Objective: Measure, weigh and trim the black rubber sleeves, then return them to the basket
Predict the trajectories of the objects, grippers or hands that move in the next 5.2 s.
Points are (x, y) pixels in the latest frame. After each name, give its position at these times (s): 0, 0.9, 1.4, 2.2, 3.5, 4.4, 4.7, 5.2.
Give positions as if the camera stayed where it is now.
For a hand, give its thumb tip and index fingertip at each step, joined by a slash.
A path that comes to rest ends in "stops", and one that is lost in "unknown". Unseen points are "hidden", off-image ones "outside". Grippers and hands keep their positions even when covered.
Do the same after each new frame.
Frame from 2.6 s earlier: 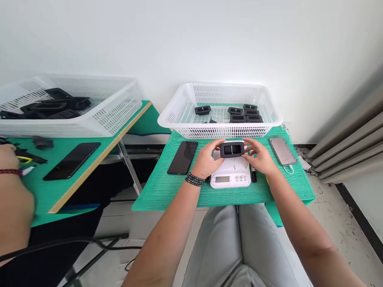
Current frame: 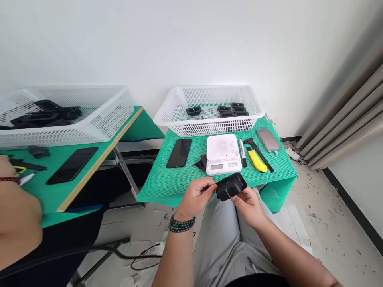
black rectangular rubber sleeve: (231, 187) (239, 192) (236, 195) (229, 182) (255, 165) (256, 173) (250, 178) (239, 185)
left hand: (220, 183)/(213, 197) (195, 169)/(191, 168) (224, 184)/(226, 181) (231, 186)/(224, 174) (180, 170)/(178, 167) (174, 164)/(172, 159) (238, 188)/(237, 170) (228, 184)/(233, 181)
right hand: (229, 195)/(227, 190) (239, 193)/(238, 185) (233, 196)/(233, 191) (234, 193)/(231, 175) (255, 170)/(261, 164) (254, 177)/(259, 170) (249, 181)/(252, 173) (246, 181)/(243, 176)

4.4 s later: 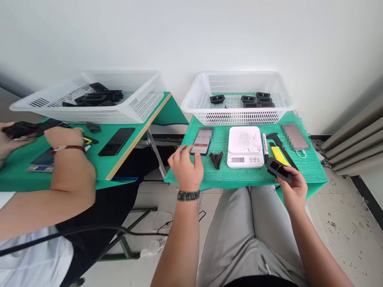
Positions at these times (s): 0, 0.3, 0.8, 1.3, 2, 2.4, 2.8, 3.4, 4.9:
black rectangular rubber sleeve: (279, 171) (273, 175) (262, 181) (266, 186) (274, 226) (265, 237) (264, 219) (254, 153) (249, 134)
left hand: (198, 150)/(195, 145) (260, 184)/(260, 165) (251, 179)/(255, 176) (257, 177)/(259, 179) (259, 224)/(266, 221) (250, 256)/(257, 234) (247, 213)/(252, 210) (250, 156)/(249, 152) (243, 127)/(245, 127)
right hand: (277, 174)/(283, 168) (272, 178)/(276, 170) (271, 179)/(266, 172) (280, 189)/(271, 187) (294, 230)/(274, 224) (289, 236)/(266, 225) (280, 218)/(268, 213) (266, 156)/(263, 145) (253, 126)/(258, 135)

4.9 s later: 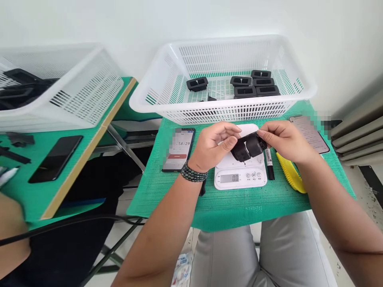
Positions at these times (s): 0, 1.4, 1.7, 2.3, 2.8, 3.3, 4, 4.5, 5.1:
black rectangular rubber sleeve: (248, 147) (238, 136) (238, 139) (240, 140) (240, 140) (240, 141) (250, 142) (257, 204) (248, 213)
Y-shaped black scrap piece: (202, 188) (202, 188) (202, 188) (202, 188) (202, 188) (200, 179) (211, 204) (244, 213) (230, 207)
left hand: (239, 140)/(241, 134) (232, 133)/(234, 128) (235, 136)/(237, 134) (221, 120)/(225, 118) (184, 146)/(196, 142) (207, 175)/(202, 169) (210, 197)/(199, 187) (252, 202)/(243, 195) (234, 196)/(231, 199)
right hand: (255, 132)/(263, 143) (251, 141)/(249, 131) (250, 140)/(248, 132) (253, 133)/(252, 133) (251, 131)/(252, 130) (238, 154)/(238, 139) (247, 137)/(254, 149) (264, 209)/(250, 199) (306, 151)/(311, 137)

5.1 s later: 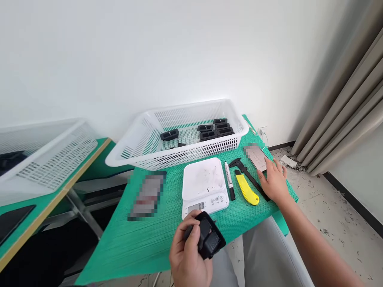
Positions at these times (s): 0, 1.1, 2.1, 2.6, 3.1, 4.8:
black rectangular rubber sleeve: (208, 236) outside outside outside (197, 260) hidden
Y-shaped black scrap piece: (189, 232) outside outside outside (172, 258) hidden
left hand: (192, 221)/(193, 227) outside/(188, 279) outside unknown
right hand: (259, 170)/(262, 159) (260, 168)/(263, 156) (269, 166)/(267, 161) (266, 168)/(268, 153) (271, 165)/(267, 157) (267, 163)/(259, 153)

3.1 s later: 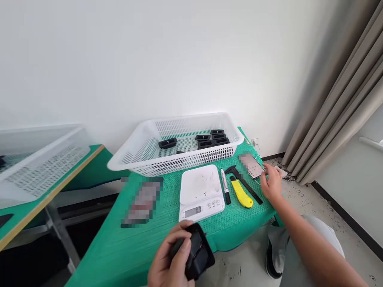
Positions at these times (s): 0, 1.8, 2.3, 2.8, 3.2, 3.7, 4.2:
black rectangular rubber sleeve: (197, 251) hidden (185, 208) (205, 207) (217, 201) (225, 191) (229, 185)
Y-shaped black scrap piece: (177, 248) hidden (170, 205) (194, 211) (215, 211) (221, 198) (229, 203)
right hand: (264, 171)/(260, 165) (260, 170)/(252, 161) (261, 170)/(253, 164) (227, 190)/(223, 189) (222, 195)/(221, 204) (229, 180)/(230, 197) unknown

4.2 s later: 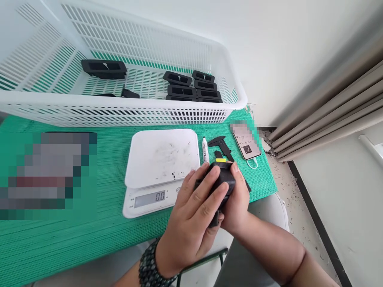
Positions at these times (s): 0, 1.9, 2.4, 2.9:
black rectangular rubber sleeve: (219, 183) (190, 212) (205, 203) (208, 195)
Y-shaped black scrap piece: (215, 218) (166, 194) (174, 197) (177, 192)
left hand: (219, 209)/(230, 187) (182, 191)/(201, 181) (191, 187)/(186, 211) (190, 184)/(187, 206)

